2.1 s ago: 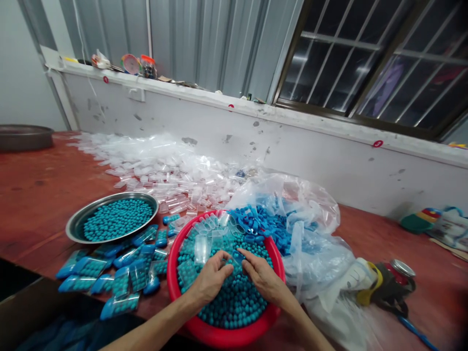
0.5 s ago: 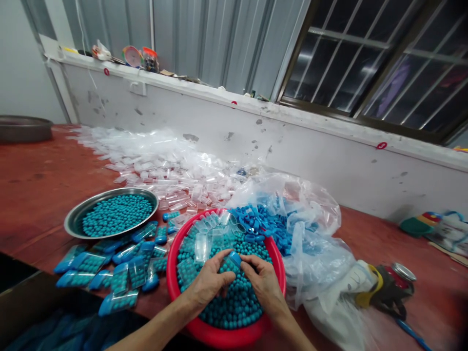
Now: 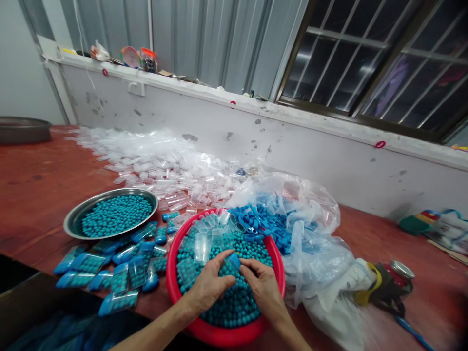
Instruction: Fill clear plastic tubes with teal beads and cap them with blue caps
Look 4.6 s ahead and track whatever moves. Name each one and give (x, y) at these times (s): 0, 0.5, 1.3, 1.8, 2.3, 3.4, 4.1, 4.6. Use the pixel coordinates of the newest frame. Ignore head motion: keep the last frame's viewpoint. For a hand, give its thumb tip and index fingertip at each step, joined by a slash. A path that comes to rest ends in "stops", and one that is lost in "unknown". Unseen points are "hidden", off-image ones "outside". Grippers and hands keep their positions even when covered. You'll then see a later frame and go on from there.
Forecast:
clear plastic tube: (227, 270) (228, 272) (228, 273) (230, 283) (131, 272) hidden hidden hidden
blue cap: (234, 262) (236, 267) (232, 265) (229, 266) (142, 261) hidden hidden hidden
left hand: (233, 279)/(233, 250) (233, 282)/(238, 258) (234, 270)/(235, 254) (238, 272)/(240, 261) (149, 260)/(152, 244) unknown
right hand: (241, 265)/(235, 259) (242, 273)/(234, 269) (232, 281)/(232, 252) (222, 301)/(228, 255) (233, 259)/(234, 238) (251, 247)/(246, 244) (251, 249)/(245, 242) (245, 250)/(237, 248)

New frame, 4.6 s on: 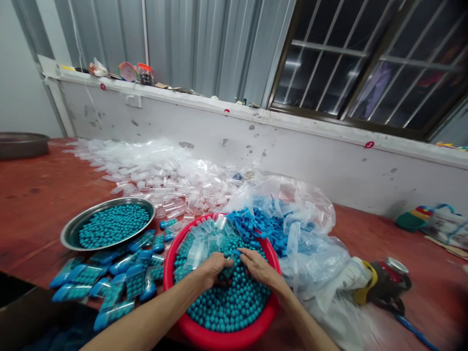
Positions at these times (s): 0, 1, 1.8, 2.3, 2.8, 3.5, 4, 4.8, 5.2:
blue cap: (240, 254) (244, 255) (234, 255) (231, 260) (234, 259) (225, 260) hidden hidden hidden
clear plastic tube: hidden hidden hidden hidden hidden hidden (192, 275) (216, 269) (219, 275)
left hand: (239, 263)/(234, 264) (233, 263)/(231, 263) (236, 261)/(235, 252) (234, 260)/(233, 253) (237, 264)/(236, 255) (233, 260)/(236, 256) unknown
right hand: (242, 255)/(235, 253) (248, 258)/(242, 257) (240, 256)/(235, 262) (239, 265)/(233, 274) (236, 268)/(234, 247) (217, 287)/(226, 246) (199, 284)/(194, 269) (220, 272)/(214, 267) (247, 272)/(242, 261)

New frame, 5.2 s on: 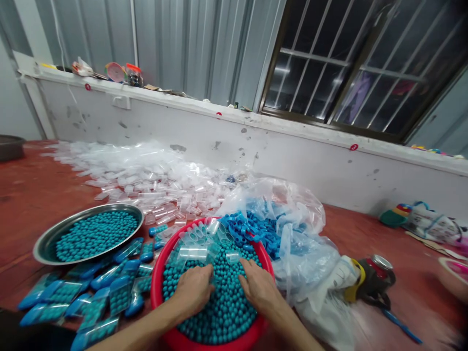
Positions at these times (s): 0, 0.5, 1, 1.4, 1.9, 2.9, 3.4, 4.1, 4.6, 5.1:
clear plastic tube: (210, 283) (219, 284) (216, 283) (217, 281) (215, 277) (213, 278) (218, 281) (219, 286) (217, 291) (214, 289)
blue cap: hidden hidden hidden (232, 261) (223, 266) (221, 267) (225, 275) (227, 280) (227, 285) (221, 278)
left hand: (210, 287)/(212, 283) (232, 274)/(226, 277) (223, 274)/(218, 276) (222, 274)/(221, 276) (220, 274)/(219, 275) (221, 276)/(220, 269) (223, 280)/(225, 259) (225, 286)/(228, 267) (226, 287)/(229, 274) (224, 281)/(225, 270)
right hand: (240, 278)/(234, 266) (234, 264)/(227, 262) (246, 252)/(242, 250) (244, 269)/(236, 261) (233, 269)/(224, 258) (224, 273)/(226, 282) (232, 278)/(237, 295) (235, 285)/(242, 300) (235, 293)/(242, 305) (228, 286)/(231, 293)

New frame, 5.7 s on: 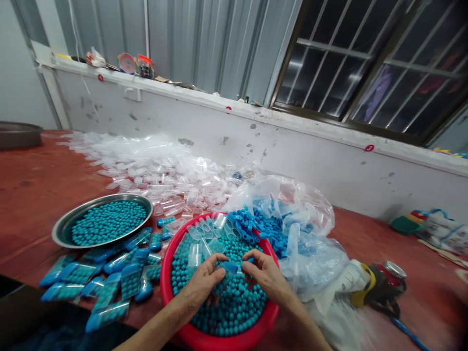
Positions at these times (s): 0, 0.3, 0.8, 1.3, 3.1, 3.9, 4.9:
clear plastic tube: hidden hidden hidden hidden (236, 269) hidden (222, 276)
left hand: (230, 267)/(229, 262) (231, 272)/(230, 266) (235, 278)/(235, 263) (233, 276)/(234, 266) unknown
right hand: (241, 265)/(241, 263) (241, 276)/(240, 278) (239, 277)/(237, 290) (234, 280)/(246, 299) (239, 277)/(235, 258) (245, 256)/(243, 257) (246, 259)/(242, 246)

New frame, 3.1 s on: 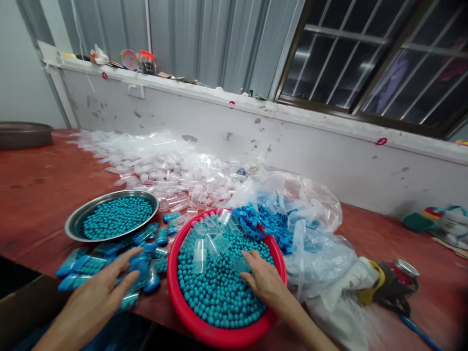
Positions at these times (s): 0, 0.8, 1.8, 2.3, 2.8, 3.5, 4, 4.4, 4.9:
clear plastic tube: (241, 264) hidden (227, 270) (223, 275) (220, 267) (221, 270) (220, 270) (223, 274) (223, 276)
right hand: (244, 272)/(240, 253) (250, 251)/(248, 253) (251, 255)/(246, 241) (238, 261)/(235, 265) (245, 250)/(242, 255) (235, 263)/(223, 262) (233, 267)/(223, 267) (235, 268)/(223, 267) (237, 274)/(234, 283)

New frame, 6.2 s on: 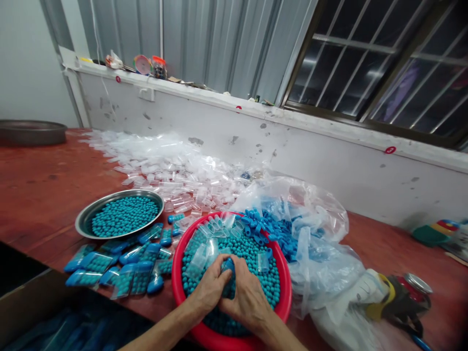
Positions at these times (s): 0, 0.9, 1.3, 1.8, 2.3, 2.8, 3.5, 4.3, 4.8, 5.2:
clear plastic tube: (229, 283) (214, 285) hidden hidden hidden hidden hidden hidden hidden hidden
blue cap: (228, 265) (224, 280) hidden hidden hidden hidden hidden hidden hidden hidden
clear plastic tube: (263, 261) (261, 261) (250, 268) (234, 278) (234, 275) (233, 272) (230, 271) (232, 268) (233, 271) (236, 273)
left hand: (232, 270)/(236, 257) (221, 285)/(230, 269) unknown
right hand: (222, 295)/(226, 257) (256, 261)/(250, 254) (260, 261)/(255, 258) (238, 280)/(231, 275) (248, 264)/(247, 265) (245, 273)/(241, 265) (248, 269)/(242, 267) (243, 257)/(238, 251) (247, 271)/(246, 261) unknown

